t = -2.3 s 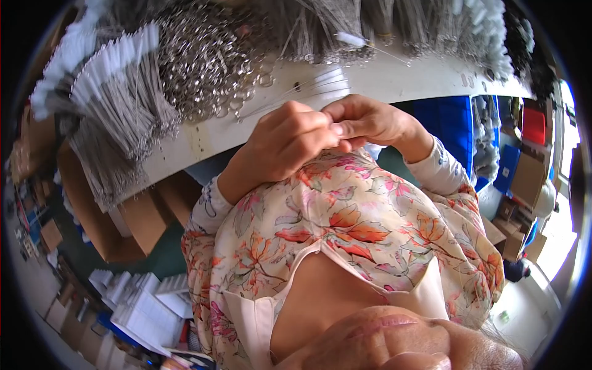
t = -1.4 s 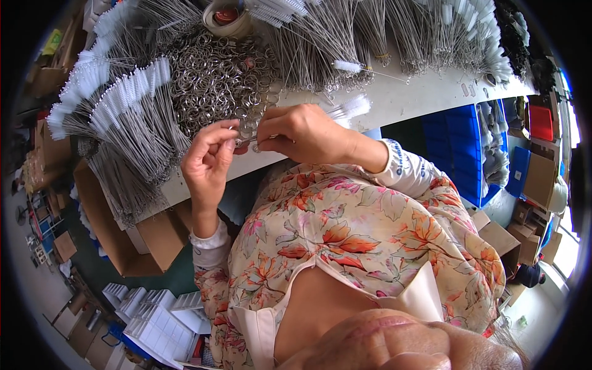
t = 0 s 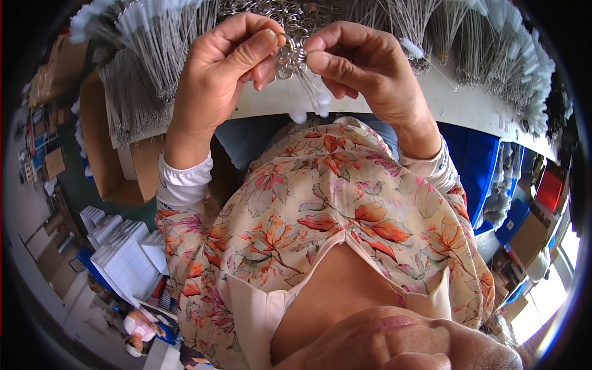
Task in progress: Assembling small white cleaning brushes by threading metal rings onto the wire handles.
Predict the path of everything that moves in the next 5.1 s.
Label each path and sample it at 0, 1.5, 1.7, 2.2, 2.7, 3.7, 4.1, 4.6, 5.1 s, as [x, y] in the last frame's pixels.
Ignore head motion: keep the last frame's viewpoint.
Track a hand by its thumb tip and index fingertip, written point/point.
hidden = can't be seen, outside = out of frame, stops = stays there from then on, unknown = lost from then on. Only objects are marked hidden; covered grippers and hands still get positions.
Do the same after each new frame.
set of white brushes on a metal ring: [298, 76] [222, 163] [233, 143] hidden hidden hidden hidden hidden hidden
left hand: [272, 37]/[284, 36] [227, 142]/[226, 141] [256, 134]/[255, 132] [86, 102]/[84, 95] outside [153, 84]/[145, 60] outside outside unknown
right hand: [314, 63]/[306, 63] [275, 116]/[272, 113] [285, 106]/[284, 103] [293, 72]/[288, 67] outside outside outside unknown

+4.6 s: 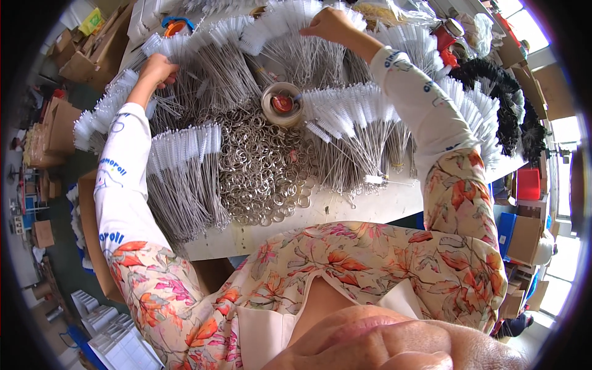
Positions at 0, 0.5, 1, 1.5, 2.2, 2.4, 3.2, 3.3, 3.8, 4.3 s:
small bunch of white brushes: hidden hidden hidden hidden outside outside [247, 138] [251, 135] [269, 131] [266, 146]
single wide white brush: hidden hidden [85, 233] [102, 240] [126, 244] [126, 249] [193, 167] [196, 163] [216, 178] [218, 177]
left hand: [174, 65]/[170, 70] [54, 115]/[64, 92] [93, 241]/[94, 225] [108, 248]/[114, 235] [134, 259]/[139, 248] [136, 255]/[144, 244] [241, 175]/[234, 167] [242, 174]/[238, 167] [244, 185]/[247, 189] [248, 187]/[247, 192]
right hand: [309, 25]/[320, 26] [380, 7]/[380, 2] [390, 39]/[393, 32] [371, 31]/[379, 24] outside outside [228, 135]/[214, 167] [232, 135]/[215, 165] [252, 135]/[231, 152] [243, 169]/[233, 169]

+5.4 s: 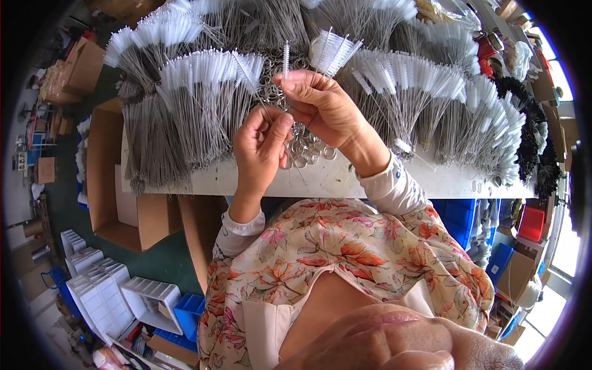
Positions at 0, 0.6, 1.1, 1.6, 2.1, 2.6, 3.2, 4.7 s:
small bunch of white brushes: [326, 69] [325, 72] [327, 75] [342, 74] [351, 78] [361, 79] [353, 81] [527, 138]
single wide white brush: [258, 96] [256, 100] [256, 102] [268, 100] [279, 99] [287, 99] [282, 101] [332, 95]
left hand: [288, 116]/[286, 123] [288, 117]/[285, 127] [287, 118]/[282, 128] [300, 119]/[294, 128] [308, 120]/[304, 128] [315, 123]/[312, 131] [314, 127]/[308, 135] [421, 39]/[418, 40]
right hand: [292, 84]/[283, 81] [294, 87]/[280, 82] [291, 92]/[280, 86] [306, 88]/[298, 87] [315, 89]/[312, 89] [326, 90]/[318, 88] [323, 95]/[315, 95] [535, 141]/[528, 137]

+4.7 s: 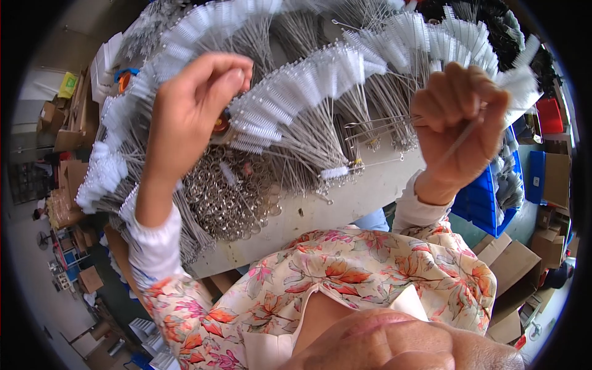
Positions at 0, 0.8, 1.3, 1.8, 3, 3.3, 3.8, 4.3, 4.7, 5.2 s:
small bunch of white brushes: [481, 104] [442, 76] [436, 75] [410, 11] [341, 37] [298, 47] [271, 74] [266, 78] [272, 75] [264, 89]
single thin white brush: hidden hidden hidden [269, 13] [267, 36] [236, 40] [210, 80] [204, 89] [204, 87] [192, 111]
single thin white brush: hidden hidden hidden hidden hidden hidden hidden hidden [112, 115] [185, 120]
left hand: [235, 80]/[243, 73] [254, 57]/[256, 56] [268, 32]/[260, 40] [281, 16]/[276, 24] [273, 53]/[272, 55] [246, 47]/[248, 48] [139, 113]/[142, 114] [148, 114]/[149, 118] [108, 112]/[111, 110] [204, 131]/[201, 124]
right hand: [502, 100]/[483, 102] [513, 59]/[502, 65] [505, 59]/[494, 66] [412, 22]/[390, 18] [307, 46]/[294, 55] [270, 64]/[258, 75] [246, 101]/[241, 105] [237, 104]/[234, 110] [237, 103]/[235, 109] [227, 121]/[226, 128]

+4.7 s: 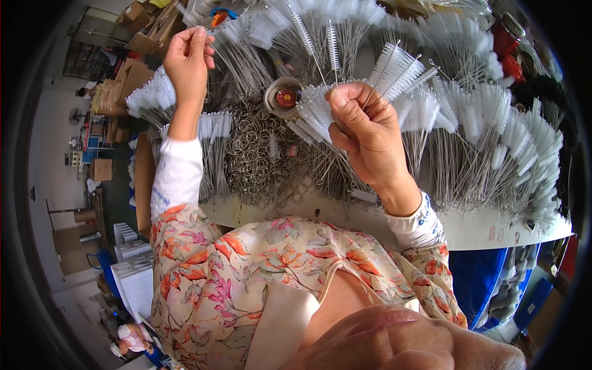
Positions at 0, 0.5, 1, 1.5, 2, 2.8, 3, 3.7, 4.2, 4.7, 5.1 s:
small bunch of white brushes: [386, 88] [371, 96] [331, 115] [323, 125] [335, 120] [494, 161] [513, 171] [515, 173] [512, 165] [511, 168] [508, 165]
single thin white brush: [314, 59] [291, 75] [259, 111] [256, 135] [272, 127] hidden hidden hidden hidden hidden hidden
single thin white brush: [204, 35] [279, 80] [253, 111] [245, 135] [261, 126] hidden hidden hidden hidden hidden hidden
large bundle of white brushes: [405, 55] [405, 55] [405, 55] [405, 55] [405, 55] [405, 55] [405, 55] [401, 60] [397, 53] [396, 48] [393, 46]
left hand: [201, 30]/[204, 30] [293, 102]/[293, 93] [268, 125]/[269, 124] [264, 147]/[259, 147] [282, 143]/[285, 133] [227, 27]/[216, 36] [338, 52]/[365, 42] [400, 74]/[415, 78] [393, 75]/[403, 76] [395, 72]/[396, 70] [397, 61]/[397, 61]
right hand: [339, 94]/[333, 98] [320, 106]/[315, 110] [294, 136]/[286, 141] [284, 149]/[278, 151] [297, 137]/[280, 134] [565, 165]/[554, 193] [567, 165]/[563, 192] [558, 155]/[563, 174] [560, 146]/[562, 163] [562, 153]/[563, 172] [556, 153]/[557, 172]

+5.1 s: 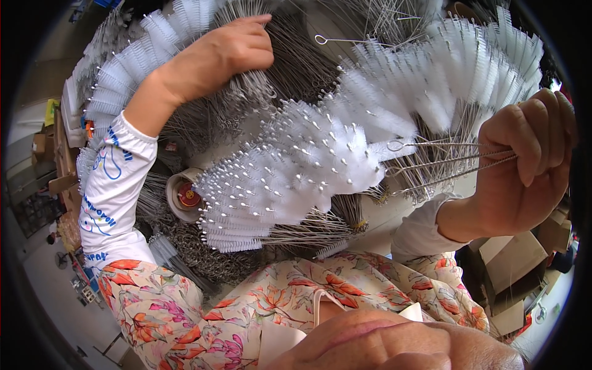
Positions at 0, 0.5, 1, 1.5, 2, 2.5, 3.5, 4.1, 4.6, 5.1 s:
small bunch of white brushes: [483, 154] [484, 168] [464, 152] [210, 105] [268, 143] [244, 166] [237, 165] stops
large bundle of white brushes: [240, 37] [184, 10] [131, 17] [93, 132] [233, 189] [220, 217] [208, 222] [204, 224] [206, 224] [201, 227]
left hand: [253, 60]/[252, 61] outside unknown

